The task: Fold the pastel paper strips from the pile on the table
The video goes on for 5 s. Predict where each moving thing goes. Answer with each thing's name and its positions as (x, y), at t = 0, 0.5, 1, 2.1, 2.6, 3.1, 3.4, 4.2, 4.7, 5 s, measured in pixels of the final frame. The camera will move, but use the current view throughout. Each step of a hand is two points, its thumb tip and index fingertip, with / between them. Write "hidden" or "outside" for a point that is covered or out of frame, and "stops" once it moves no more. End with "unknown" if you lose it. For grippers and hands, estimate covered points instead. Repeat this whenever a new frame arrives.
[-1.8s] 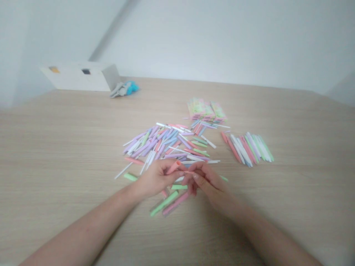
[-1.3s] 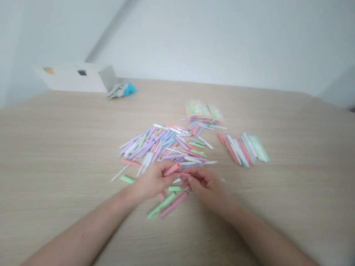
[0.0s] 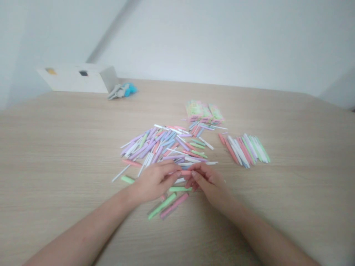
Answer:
pink pen barrel: (183, 173) (183, 173) (176, 168) (178, 164) (177, 162) (177, 162) (177, 163) (180, 167) (181, 173) (179, 177)
thin white pen refill: (207, 163) (207, 163) (207, 163) (201, 164) (199, 159) (210, 161) (208, 165) (193, 163) (195, 170) (201, 168)
left hand: (179, 174)/(182, 176) (181, 174)/(185, 177) (178, 168)/(182, 172) (176, 165)/(178, 171) (175, 163)/(178, 168) (176, 164)/(180, 168) (176, 164)/(180, 167) (178, 169)/(183, 170) (183, 175)/(188, 175) (182, 179)/(186, 182)
right hand: (192, 172)/(188, 173) (192, 172)/(186, 173) (216, 154)/(212, 153) (209, 168)/(209, 168) (213, 160)/(213, 160) (211, 164)/(210, 160) (214, 160)/(210, 160) (197, 180)/(195, 162) (193, 182)/(186, 167) (194, 180)/(185, 172)

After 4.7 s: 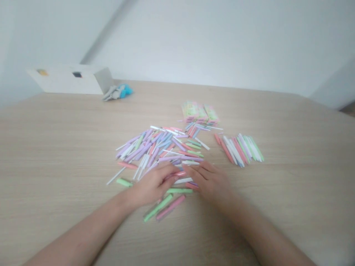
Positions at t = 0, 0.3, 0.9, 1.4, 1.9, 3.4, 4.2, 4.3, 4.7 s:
thin white pen refill: (190, 171) (196, 169) (196, 167) (196, 164) (196, 165) (193, 167) (188, 161) (189, 161) (191, 165)
left hand: (179, 176)/(184, 176) (178, 180)/(182, 182) (182, 179)/(190, 176) (180, 174)/(186, 172) (181, 178)/(188, 177) (184, 181)/(185, 184) (179, 173)/(183, 176) stops
right hand: (189, 182)/(182, 168) (190, 181)/(181, 173) (190, 180)/(181, 170) (201, 170)/(210, 162) (199, 162)/(196, 165) (194, 163)/(193, 169) (224, 151)/(223, 149) (224, 151)/(223, 151) (220, 152)/(219, 153)

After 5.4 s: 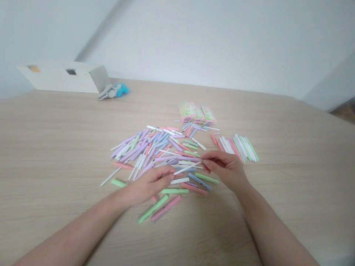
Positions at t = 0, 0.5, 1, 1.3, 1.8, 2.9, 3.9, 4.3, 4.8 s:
thin white pen refill: (187, 168) (187, 168) (187, 170) (186, 172) (187, 169) (183, 163) (183, 170) (183, 172) (180, 172)
coral pink pen tube: (215, 140) (215, 140) (215, 140) (215, 140) (215, 140) (205, 147) (205, 163) (200, 167) (195, 168)
left hand: (175, 177)/(178, 180) (176, 176)/(179, 180) (175, 177)/(178, 183) (176, 178)/(177, 185) (175, 176)/(177, 182) (172, 170)/(172, 177) (173, 176)/(178, 177) (172, 181)/(174, 179) (169, 178)/(173, 178)
right hand: (204, 163)/(201, 159) (206, 163)/(204, 160) (202, 167)/(199, 165) (196, 170)/(194, 170) (203, 161)/(195, 156) (202, 142)/(198, 143) (199, 168)/(196, 164) (195, 171)/(191, 169) (189, 172)/(187, 170)

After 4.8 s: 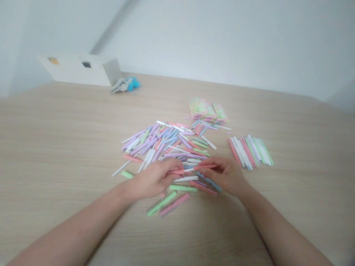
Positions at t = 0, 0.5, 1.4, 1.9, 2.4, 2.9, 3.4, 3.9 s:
pink pen barrel: (175, 172) (175, 169) (174, 165) (176, 168) (172, 161) (173, 162) (164, 151) (160, 147)
thin white pen refill: (189, 170) (190, 165) (191, 156) (194, 156) (187, 149) (188, 150) (174, 138) (169, 129)
coral pink pen tube: (206, 167) (214, 162) (217, 157) (201, 169) (203, 164) (204, 168) (199, 171) (188, 169)
left hand: (178, 175)/(182, 175) (180, 169)/(181, 175) (179, 164)/(180, 171) (182, 167)/(185, 172) (181, 159)/(179, 168) (180, 161)/(178, 169) (171, 149)/(169, 156) (165, 143)/(165, 151)
right hand: (199, 170)/(196, 168) (205, 165)/(203, 162) (213, 156)/(212, 158) (195, 171)/(196, 168) (200, 161)/(193, 157) (198, 169)/(192, 159) (198, 174)/(200, 174) (189, 172)/(187, 174)

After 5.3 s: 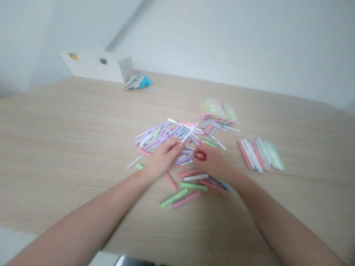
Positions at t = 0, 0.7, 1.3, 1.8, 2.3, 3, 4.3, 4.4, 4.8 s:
pink pen barrel: (177, 146) (189, 165) (189, 166) (189, 165) (190, 166) (193, 169) (188, 162) (189, 163) (193, 161)
thin white pen refill: (190, 133) (207, 159) (207, 161) (207, 161) (206, 163) (212, 162) (203, 192) (204, 192) (210, 181)
coral pink pen tube: (200, 156) (251, 162) (248, 165) (251, 165) (238, 168) (232, 165) (213, 179) (214, 178) (223, 174)
left hand: (185, 144)/(183, 152) (195, 166)/(196, 171) (196, 167)/(196, 172) (195, 166)/(195, 172) (195, 169)/(195, 174) (198, 175)/(209, 168) (187, 148)/(186, 146) (188, 149)/(187, 148) (189, 148)/(187, 153)
right hand: (197, 159)/(197, 162) (230, 152)/(224, 152) (227, 156)/(221, 156) (229, 156)/(225, 155) (218, 161)/(214, 160) (215, 157)/(208, 161) (196, 177)/(196, 193) (197, 175)/(199, 192) (206, 167)/(208, 186)

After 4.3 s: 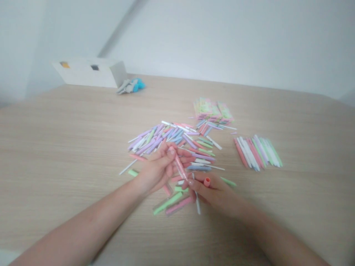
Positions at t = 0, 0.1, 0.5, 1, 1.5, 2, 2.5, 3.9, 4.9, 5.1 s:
pink pen barrel: (180, 166) (181, 166) (185, 164) (190, 163) (193, 165) (203, 160) (211, 156) (204, 159) (198, 162) (192, 165)
thin white pen refill: (197, 197) (198, 196) (203, 184) (205, 177) (208, 173) (225, 166) (229, 162) (215, 171) (209, 176) (203, 180)
coral pink pen tube: (207, 182) (208, 181) (216, 176) (219, 173) (221, 174) (243, 163) (251, 153) (228, 156) (221, 159) (217, 161)
left hand: (179, 151)/(178, 148) (180, 151)/(179, 150) (181, 151)/(179, 156) (185, 157)/(184, 159) (188, 164)/(189, 166) (186, 165)/(193, 168) (188, 170)/(196, 168) (187, 168)/(192, 165) (191, 173)/(196, 157) (190, 171)/(200, 163)
right hand: (189, 180)/(190, 197) (190, 178)/(193, 197) (199, 170)/(202, 189) (202, 166)/(203, 182) (202, 165)/(197, 162) (221, 153)/(214, 155) (228, 147)/(224, 150) (213, 152)/(211, 154) (207, 155)/(205, 159) (202, 157)/(199, 162)

